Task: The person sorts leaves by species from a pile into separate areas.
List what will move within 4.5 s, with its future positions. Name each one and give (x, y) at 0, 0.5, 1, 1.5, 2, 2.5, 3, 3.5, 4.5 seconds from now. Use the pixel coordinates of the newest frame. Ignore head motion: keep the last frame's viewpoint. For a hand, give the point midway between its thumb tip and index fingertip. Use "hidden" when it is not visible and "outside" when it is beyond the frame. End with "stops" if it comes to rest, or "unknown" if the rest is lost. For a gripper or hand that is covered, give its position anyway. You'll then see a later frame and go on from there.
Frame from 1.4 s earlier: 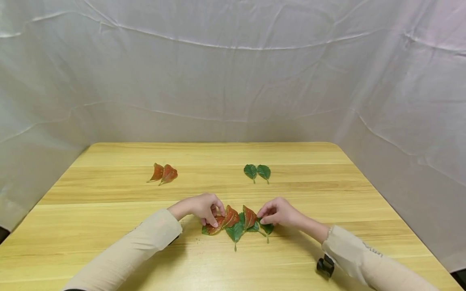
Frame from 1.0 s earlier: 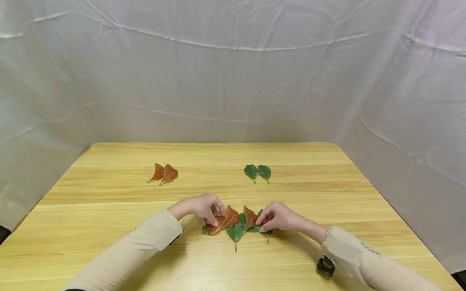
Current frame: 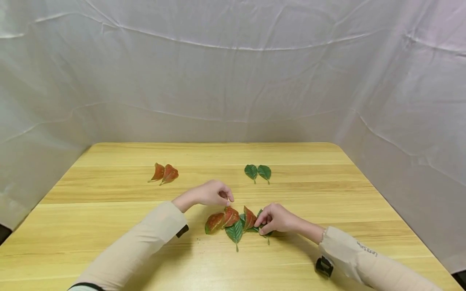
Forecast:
red leaf: (249, 217) (249, 219) (253, 209) (252, 184) (230, 176) (213, 171) (200, 169) (192, 170) (186, 174)
left hand: (231, 204) (247, 210) (250, 205) (248, 186) (228, 176) (212, 169) (198, 167) (190, 167) (185, 170)

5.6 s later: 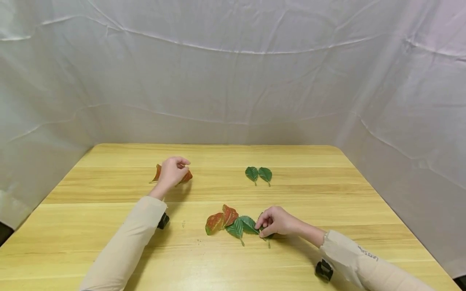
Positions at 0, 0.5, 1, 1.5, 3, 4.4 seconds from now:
left hand: (190, 166) (205, 175) (216, 192) (223, 210) (223, 224) (223, 224)
right hand: (260, 233) (259, 231) (259, 232) (259, 232) (261, 225) (251, 213)

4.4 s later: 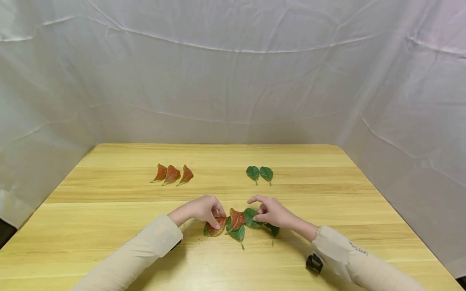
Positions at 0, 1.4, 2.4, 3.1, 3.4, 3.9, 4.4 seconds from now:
green leaf: (252, 217) (270, 181) (279, 170) stops
right hand: (252, 212) (274, 185) (283, 174) (283, 175) (284, 176) (281, 181) (275, 192)

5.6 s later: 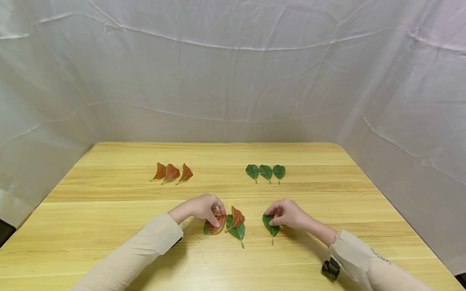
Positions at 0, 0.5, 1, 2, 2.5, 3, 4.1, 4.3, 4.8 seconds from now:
red leaf: (237, 217) (237, 217) (238, 217) (237, 212) (230, 190) (219, 176) (197, 173) stops
red leaf with green tip: (215, 226) (215, 226) (215, 226) (215, 226) (217, 216) stops
left hand: (224, 221) (224, 219) (230, 210) (237, 203) (227, 188) (216, 173) (197, 171) stops

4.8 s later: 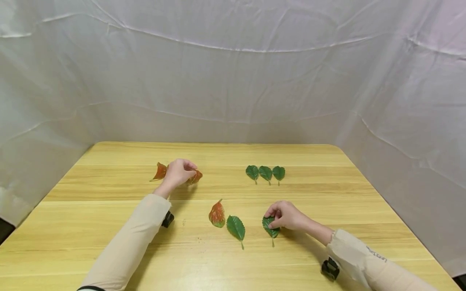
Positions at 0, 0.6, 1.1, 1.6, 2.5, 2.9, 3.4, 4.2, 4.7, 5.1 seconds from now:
green leaf: (236, 228) (236, 228) (236, 228) (236, 228) (236, 228) (236, 228) (236, 228) (237, 229) (241, 224) (246, 209)
left hand: (197, 171) (212, 186) (220, 201) (222, 211) stops
right hand: (268, 223) (269, 223) (268, 223) (269, 223) (268, 222) (262, 219) (247, 220) (242, 225) (244, 216) (250, 202)

